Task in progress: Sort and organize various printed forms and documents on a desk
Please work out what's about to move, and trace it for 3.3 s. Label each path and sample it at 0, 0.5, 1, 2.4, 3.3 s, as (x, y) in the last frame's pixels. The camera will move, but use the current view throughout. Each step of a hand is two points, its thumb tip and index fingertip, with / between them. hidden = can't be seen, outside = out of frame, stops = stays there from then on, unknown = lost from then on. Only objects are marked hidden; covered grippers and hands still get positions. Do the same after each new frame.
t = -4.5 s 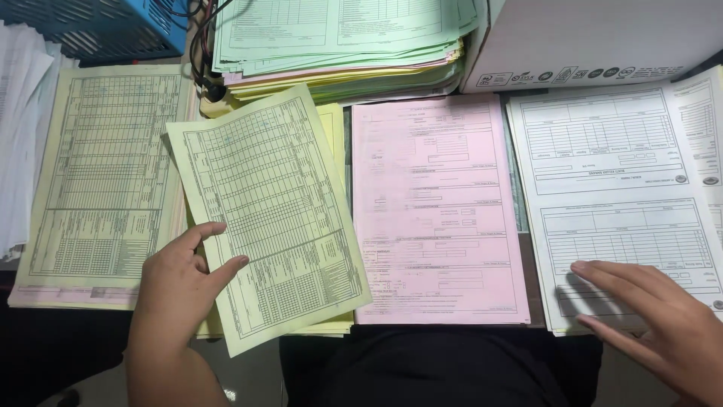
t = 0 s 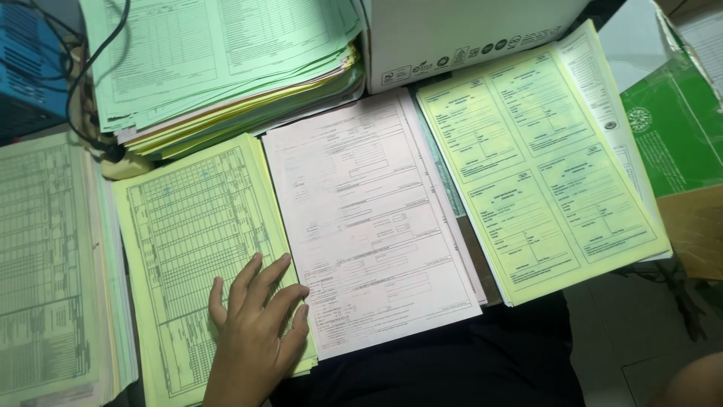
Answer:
yellow four-panel form: (533, 170) (533, 170) (533, 170) (318, 233) (206, 275)
left hand: (305, 312)/(308, 300) (359, 358)/(344, 319) (357, 355)/(344, 318) (269, 321)/(271, 302) (136, 345)/(112, 321)

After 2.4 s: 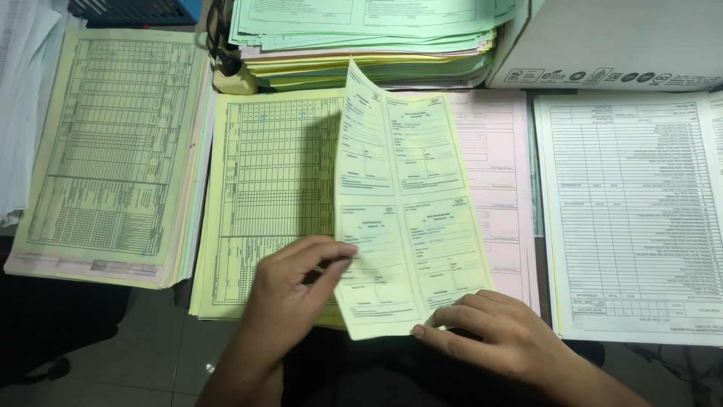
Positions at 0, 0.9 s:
yellow four-panel form: (404, 203) (289, 206)
left hand: (347, 267)/(355, 250) (216, 246)/(203, 217)
right hand: (442, 335)/(418, 325) (453, 334)/(434, 306)

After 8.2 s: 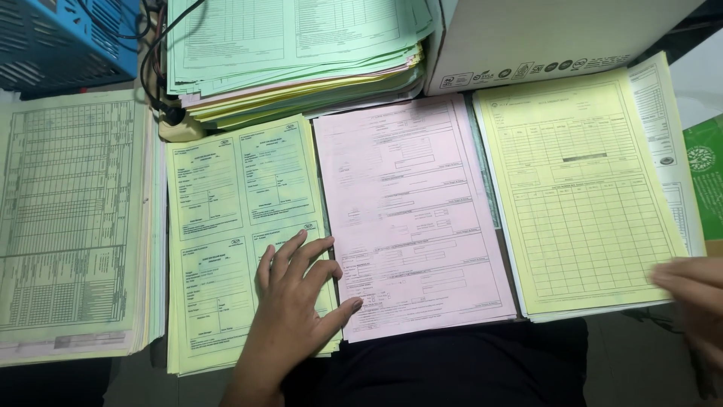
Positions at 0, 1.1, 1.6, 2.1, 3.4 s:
yellow grid form with dark bar: (581, 190) (555, 200) (391, 229) (278, 239) (256, 239)
white form with dense table: hidden (564, 199) (564, 199) (564, 199) (579, 200)
left hand: (359, 302)/(338, 285) (371, 349)/(352, 297) (371, 340)/(380, 328) (177, 366)/(223, 331) (281, 329)/(291, 303)
right hand: (684, 310)/(658, 275) (594, 301)/(559, 287) (434, 352)/(410, 334) (422, 326)/(411, 314) (590, 321)/(576, 306)

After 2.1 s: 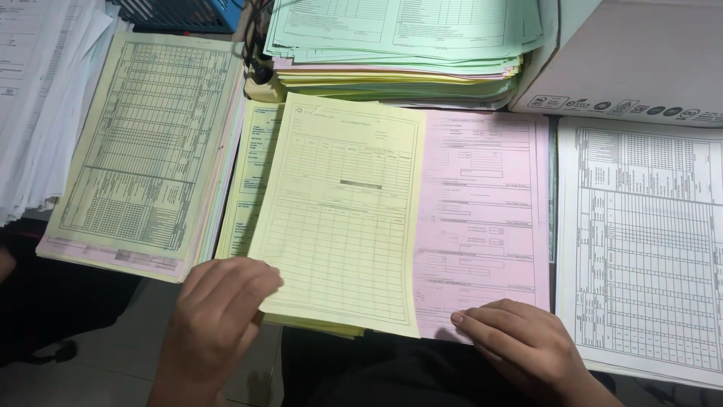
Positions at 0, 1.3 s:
yellow grid form with dark bar: (341, 213) (320, 207)
white form with dense table: (648, 246) (660, 255)
left hand: (226, 303)/(275, 283) (322, 298)/(339, 276)
right hand: (466, 334)/(458, 319) (634, 383)/(622, 364)

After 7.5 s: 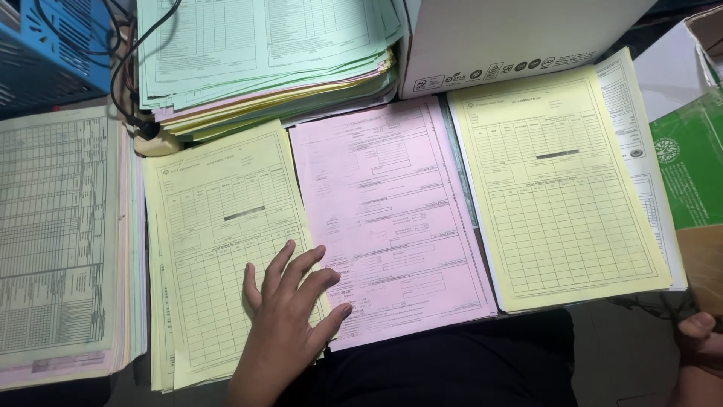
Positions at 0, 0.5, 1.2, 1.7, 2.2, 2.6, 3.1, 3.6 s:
yellow grid form with dark bar: (556, 187) (556, 187) (556, 187) (552, 177) (362, 225) (252, 242) (233, 247) (233, 247)
left hand: (349, 309)/(336, 285) (335, 315)/(328, 283) (316, 311)/(312, 281) (316, 311)/(316, 279) (330, 354)/(348, 343) (203, 358)/(221, 348) (145, 394)/(147, 323) (307, 337)/(327, 300)

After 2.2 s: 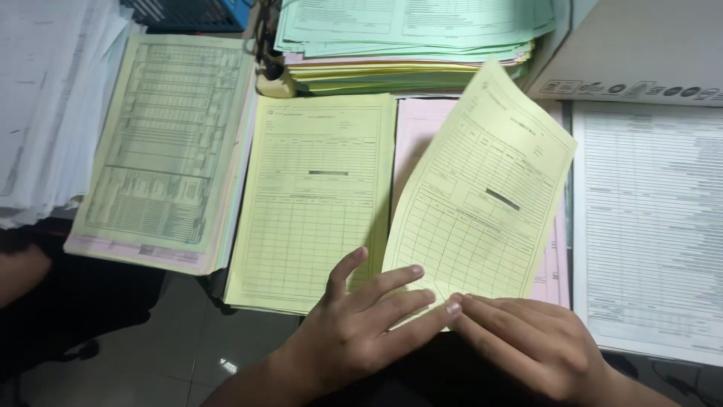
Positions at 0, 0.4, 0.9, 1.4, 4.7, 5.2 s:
yellow grid form with dark bar: (480, 206) (351, 195) (319, 197) stops
left hand: (426, 317)/(446, 313) (294, 284)/(313, 281) (227, 301)/(242, 241) (380, 298)/(408, 269) (402, 275)/(401, 240) (405, 279)/(403, 240)
right hand: (477, 349)/(453, 310) (465, 319)/(444, 304) (630, 338)/(619, 285) (652, 363)/(637, 310) unknown

